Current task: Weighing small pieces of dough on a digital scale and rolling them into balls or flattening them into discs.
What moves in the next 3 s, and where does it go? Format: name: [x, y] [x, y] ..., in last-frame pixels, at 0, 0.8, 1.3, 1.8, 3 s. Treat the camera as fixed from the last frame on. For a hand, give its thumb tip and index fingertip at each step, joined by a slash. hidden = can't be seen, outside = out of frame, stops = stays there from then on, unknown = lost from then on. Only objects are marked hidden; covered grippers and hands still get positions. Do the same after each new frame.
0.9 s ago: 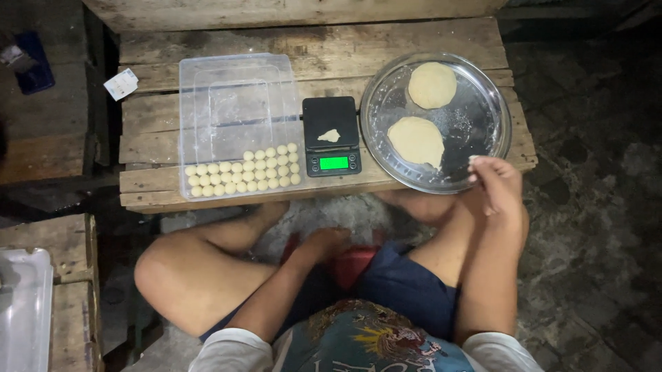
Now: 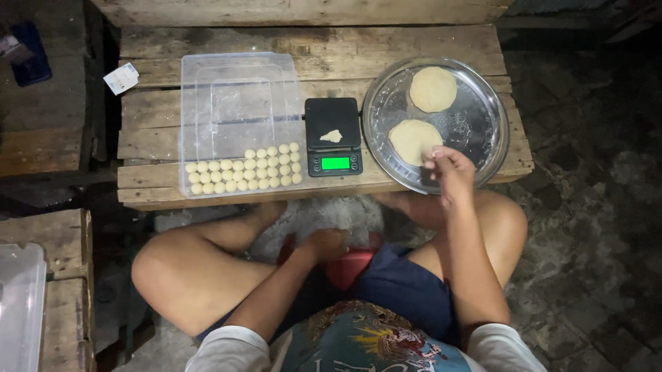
tiny pinch of dough: [433, 152] [447, 156] [430, 165] [374, 137] [343, 129]
right hand: [437, 155]/[436, 149] [444, 153]/[450, 147] [432, 157]/[436, 152] [372, 138]/[373, 131] [422, 167]/[443, 138]

